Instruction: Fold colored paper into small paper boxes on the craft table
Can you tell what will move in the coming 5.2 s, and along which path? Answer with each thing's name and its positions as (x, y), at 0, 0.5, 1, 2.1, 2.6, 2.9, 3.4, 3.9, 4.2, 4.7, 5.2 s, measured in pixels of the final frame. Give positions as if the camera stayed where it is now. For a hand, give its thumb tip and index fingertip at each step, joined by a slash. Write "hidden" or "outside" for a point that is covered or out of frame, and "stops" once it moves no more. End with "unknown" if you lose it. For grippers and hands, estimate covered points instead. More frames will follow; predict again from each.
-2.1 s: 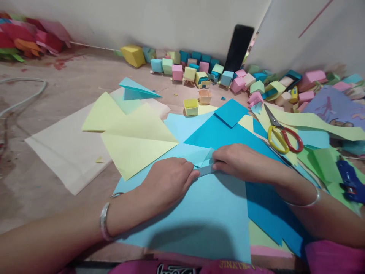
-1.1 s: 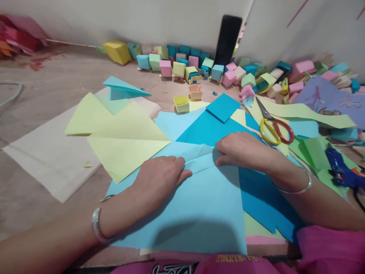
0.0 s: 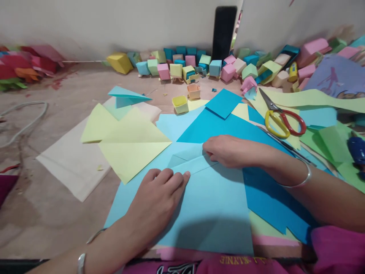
light blue origami paper: (190, 162) (186, 165) (187, 165) (196, 121) (199, 122) (204, 136) (205, 133) (213, 127) (223, 124) (222, 113) (219, 126)
left hand: (178, 186)/(190, 176) (147, 195)/(162, 184) (176, 175)/(179, 179) (205, 110)/(207, 97) (203, 95)/(205, 92) (210, 104)/(210, 94) (197, 121)/(218, 108) (213, 122)/(216, 104) (218, 115)/(205, 103) (209, 114)/(222, 108) (210, 111)/(213, 108)
right hand: (213, 157)/(214, 160) (214, 157)/(215, 161) (206, 172)/(206, 178) (220, 114)/(224, 110) (219, 120)/(219, 118) (220, 120)/(212, 117) (222, 114)/(215, 124) (220, 111)/(219, 113) (237, 99)/(233, 96) (230, 113)/(221, 114) (220, 119)/(220, 118)

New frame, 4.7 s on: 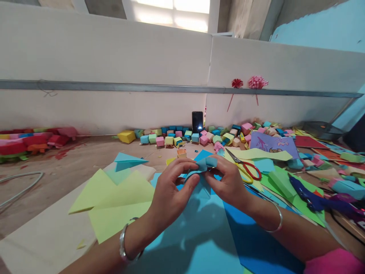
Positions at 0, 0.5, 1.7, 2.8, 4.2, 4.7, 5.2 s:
light blue origami paper: (202, 173) (201, 180) (211, 198) (200, 196) (202, 194) (200, 198) (198, 197)
left hand: (195, 174)/(201, 171) (195, 173)/(196, 171) (202, 176)/(199, 176) (193, 182)/(201, 180) (196, 182)/(205, 177) (196, 183)/(200, 183) (187, 184)/(193, 179)
right hand: (207, 172)/(201, 173) (201, 176)/(201, 175) (207, 172)/(212, 175) (206, 179)/(199, 182) (208, 177)/(203, 180) (203, 183)/(198, 181) (203, 187)/(206, 198)

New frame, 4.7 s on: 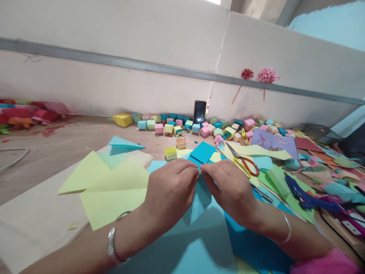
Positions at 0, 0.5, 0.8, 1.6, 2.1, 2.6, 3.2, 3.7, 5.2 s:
light blue origami paper: (201, 190) (197, 189) (201, 192) (196, 212) (194, 206) (193, 160) (192, 156) (193, 161) (204, 165)
left hand: (198, 174)/(201, 175) (187, 174)/(194, 170) (199, 188)/(202, 171) (200, 171)/(220, 193) (197, 168)/(217, 193) (211, 177)/(212, 173) (195, 163)/(194, 170) (190, 162)/(192, 166) (202, 171)/(207, 168)
right hand: (205, 175)/(200, 173) (204, 179)/(206, 191) (205, 175)/(202, 177) (204, 180)/(210, 192) (208, 189)/(208, 195) (209, 159)/(202, 154) (208, 164)/(203, 160) (202, 169)/(199, 169) (206, 168)/(204, 164)

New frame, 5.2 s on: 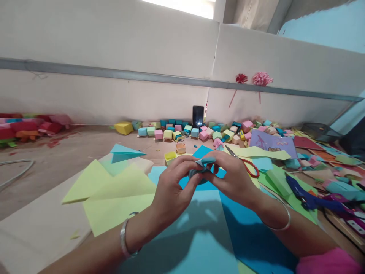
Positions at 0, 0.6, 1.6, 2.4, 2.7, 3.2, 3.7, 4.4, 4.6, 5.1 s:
light blue origami paper: (201, 169) (202, 180) (201, 173) (203, 177) (195, 168) (197, 172) (198, 175) (199, 181) (199, 181) (196, 178)
left hand: (200, 174)/(204, 171) (194, 159)/(207, 171) (198, 171)/(200, 171) (202, 174)/(205, 172) (198, 169)/(197, 166) (199, 171)/(200, 167) (200, 171)/(203, 168) (202, 181)/(207, 176) (203, 181)/(206, 179) (202, 178)/(204, 172)
right hand: (204, 171)/(202, 167) (205, 171)/(198, 171) (204, 183)/(199, 171) (209, 170)/(203, 177) (218, 166)/(211, 168) (211, 169)/(208, 173) (212, 172)/(208, 176) (210, 176)/(210, 183) (212, 177)/(211, 184) (209, 181)/(205, 180)

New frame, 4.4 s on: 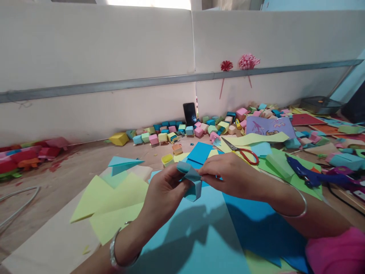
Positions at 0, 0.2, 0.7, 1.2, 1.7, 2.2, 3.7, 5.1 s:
light blue origami paper: (192, 181) (192, 181) (188, 179) (185, 177) (187, 179) (189, 183) (199, 186) (203, 187)
left hand: (193, 181)/(198, 175) (195, 181)/(198, 178) (193, 178)/(195, 172) (194, 178)/(196, 173) (193, 180)/(200, 175) (183, 179)/(194, 175) (196, 174)/(198, 179) (200, 174)/(205, 175)
right hand: (202, 174)/(204, 181) (205, 175)/(206, 181) (202, 180)/(198, 179) (197, 175)/(198, 178) (200, 177)/(199, 183) (194, 183)/(196, 182) (204, 172)/(205, 178) (211, 173)/(210, 181)

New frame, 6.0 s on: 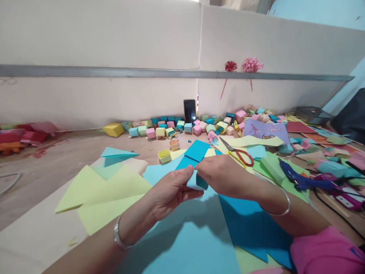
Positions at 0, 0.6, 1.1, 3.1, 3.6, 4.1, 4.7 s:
light blue origami paper: (197, 180) (200, 183) (199, 178) (173, 155) stops
left hand: (197, 168)/(200, 173) (201, 170)/(204, 179) (194, 172)/(197, 177) unknown
right hand: (203, 173)/(205, 180) (206, 177)/(208, 182) (207, 169)/(210, 176) outside/(148, 256) unknown

